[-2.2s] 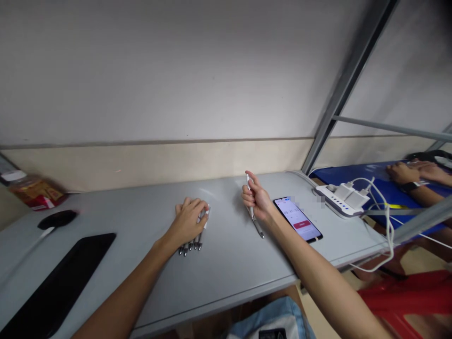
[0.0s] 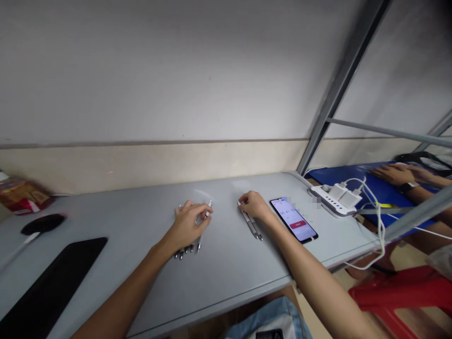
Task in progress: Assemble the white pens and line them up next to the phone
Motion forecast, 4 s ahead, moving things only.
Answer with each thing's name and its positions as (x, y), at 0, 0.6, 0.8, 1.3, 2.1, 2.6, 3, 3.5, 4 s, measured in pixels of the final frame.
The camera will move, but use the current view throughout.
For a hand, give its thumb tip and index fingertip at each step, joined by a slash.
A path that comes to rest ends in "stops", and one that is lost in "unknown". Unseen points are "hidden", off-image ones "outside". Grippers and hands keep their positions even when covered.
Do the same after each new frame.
white pen with gray grip: (203, 232) (203, 232) (203, 232) (203, 232) (218, 214) (218, 208) (212, 208) (218, 214) (216, 219)
left hand: (210, 217)/(212, 215) (210, 217)/(213, 215) (209, 217)/(213, 215) (210, 217)/(213, 214) (215, 216)/(217, 214) (208, 212)/(210, 215) (194, 213)/(200, 219) (202, 215)/(203, 223) (200, 222)/(205, 228)
right hand: (242, 208)/(238, 204) (245, 208)/(241, 204) (245, 208)/(242, 204) (244, 206)/(242, 201) (225, 207)/(227, 214) (226, 201)/(230, 217) (222, 205)/(227, 215) (220, 220)/(218, 217) (213, 226)/(226, 231)

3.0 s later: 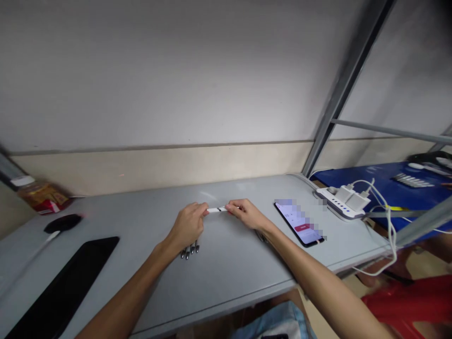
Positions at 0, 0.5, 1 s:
white pen with gray grip: (218, 209) (223, 215) (221, 221)
left hand: (200, 214)/(205, 220) (208, 216)/(209, 224) (205, 223)/(211, 229)
right hand: (227, 206)/(232, 217) (225, 222)/(223, 218) (219, 227)/(231, 232)

